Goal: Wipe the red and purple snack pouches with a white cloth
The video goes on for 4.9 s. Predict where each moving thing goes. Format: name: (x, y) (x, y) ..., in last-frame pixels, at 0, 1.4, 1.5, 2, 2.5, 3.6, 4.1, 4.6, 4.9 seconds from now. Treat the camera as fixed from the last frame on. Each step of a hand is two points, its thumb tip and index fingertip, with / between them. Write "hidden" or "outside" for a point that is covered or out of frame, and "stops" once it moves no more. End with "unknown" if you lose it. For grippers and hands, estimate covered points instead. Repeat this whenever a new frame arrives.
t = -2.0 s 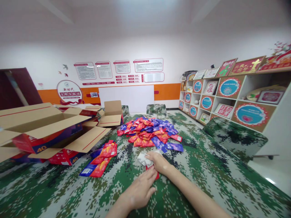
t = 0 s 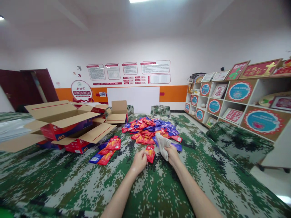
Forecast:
white cloth: (163, 146) (147, 146) (148, 145) (146, 153) (152, 146) (156, 145) (159, 136) (156, 123) (156, 126)
red snack pouch: (150, 154) (149, 158) (149, 158) (149, 163) (152, 158) (117, 141) stops
left hand: (146, 155)/(149, 156) (149, 179)/(152, 164) (149, 179)/(152, 164) (149, 178)/(152, 165) (156, 168)/(153, 156) (117, 140)/(118, 139) (131, 128)/(125, 124) unknown
right hand: (164, 146)/(163, 142) (151, 146)/(146, 146) (152, 148)/(145, 146) (149, 155)/(144, 151) (157, 148)/(151, 143) (158, 147)/(154, 144) (165, 140)/(159, 134) (156, 126)/(153, 122) (157, 128)/(154, 124)

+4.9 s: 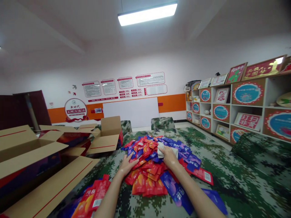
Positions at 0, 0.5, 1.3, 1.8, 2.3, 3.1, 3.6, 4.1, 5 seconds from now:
white cloth: (164, 151) (173, 153) (198, 152) (190, 153) (184, 183) outside outside outside outside
pile of red and purple pouches: (152, 162) (165, 164) (187, 162) (189, 170) (192, 171) stops
left hand: (138, 160)/(133, 154) (155, 168)/(148, 156) (184, 169)/(170, 156) (183, 193)/(174, 168) outside unknown
right hand: (166, 156)/(159, 148) (178, 159)/(169, 149) (204, 159)/(191, 150) (198, 160)/(186, 148) unknown

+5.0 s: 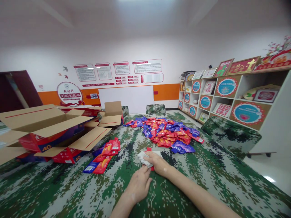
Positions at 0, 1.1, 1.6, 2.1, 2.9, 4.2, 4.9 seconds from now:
white cloth: (145, 158) (145, 154) (156, 148) (159, 148) (166, 147) (162, 145) (161, 145)
red snack pouch: (150, 162) (148, 163) (150, 159) (131, 144) (118, 141) stops
left hand: (150, 179)/(153, 171) (150, 180)/(153, 170) (156, 170)/(152, 157) (127, 146)/(130, 145) (139, 138)/(141, 130) (151, 171)/(158, 156) (154, 164)/(159, 156)
right hand: (149, 163)/(143, 158) (148, 155)/(144, 153) (160, 151)/(155, 145) unknown

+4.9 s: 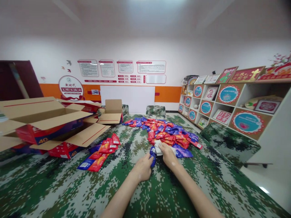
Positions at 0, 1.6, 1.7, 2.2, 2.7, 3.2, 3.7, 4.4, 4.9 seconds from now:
white cloth: (159, 147) (152, 148) (158, 145) (168, 149) (167, 149) (141, 164) (144, 148) (146, 150) (155, 152)
purple snack pouch: (153, 157) (152, 161) (153, 160) (151, 162) (147, 158) (144, 156) (145, 161) (146, 162) (147, 157)
left hand: (150, 167)/(157, 158) (152, 177)/(155, 169) (153, 169)/(154, 161) (154, 160)/(153, 152) (147, 169)/(153, 164) (146, 183)/(150, 172) (145, 183)/(149, 168) (146, 183)/(150, 172) (154, 174)/(150, 157)
right hand: (164, 152)/(157, 145) (157, 149)/(152, 144) (160, 147)/(157, 141) (168, 149)/(167, 144) (167, 149)/(166, 145) (145, 169)/(137, 163) (147, 148)/(140, 146) (149, 152)/(144, 150) unknown

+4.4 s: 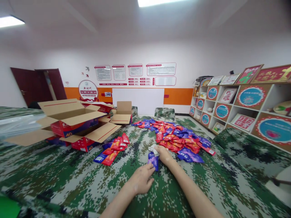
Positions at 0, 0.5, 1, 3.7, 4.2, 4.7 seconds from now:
white cloth: (154, 150) (162, 152) (172, 154) hidden hidden (175, 153)
purple snack pouch: (154, 161) (154, 157) (141, 143) (126, 138) stops
red snack pouch: hidden hidden hidden (159, 153) (157, 170) (160, 164)
left hand: (153, 180)/(157, 171) (161, 173)/(157, 156) (138, 148)/(142, 145) (155, 156)/(156, 154) (153, 160)/(159, 159) (160, 159)/(164, 156)

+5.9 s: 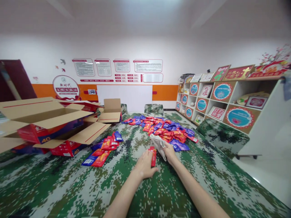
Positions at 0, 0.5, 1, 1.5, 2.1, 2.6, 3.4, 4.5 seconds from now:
white cloth: (159, 145) (147, 158) (149, 146) (166, 148) (162, 151) (160, 145) (144, 146) (144, 146)
red snack pouch: (153, 156) (152, 158) (150, 157) (149, 151) (149, 156) stops
left hand: (158, 171)/(154, 156) (154, 171)/(156, 161) (159, 170)/(153, 161) (146, 155)/(149, 153) (149, 163)/(150, 160) (154, 176)/(154, 162) stops
right hand: (159, 147)/(156, 141) (153, 161)/(145, 155) (154, 148)/(148, 144) (168, 147)/(166, 146) (164, 146)/(162, 140) (166, 151)/(160, 145) (152, 150)/(145, 146) (151, 149)/(145, 146)

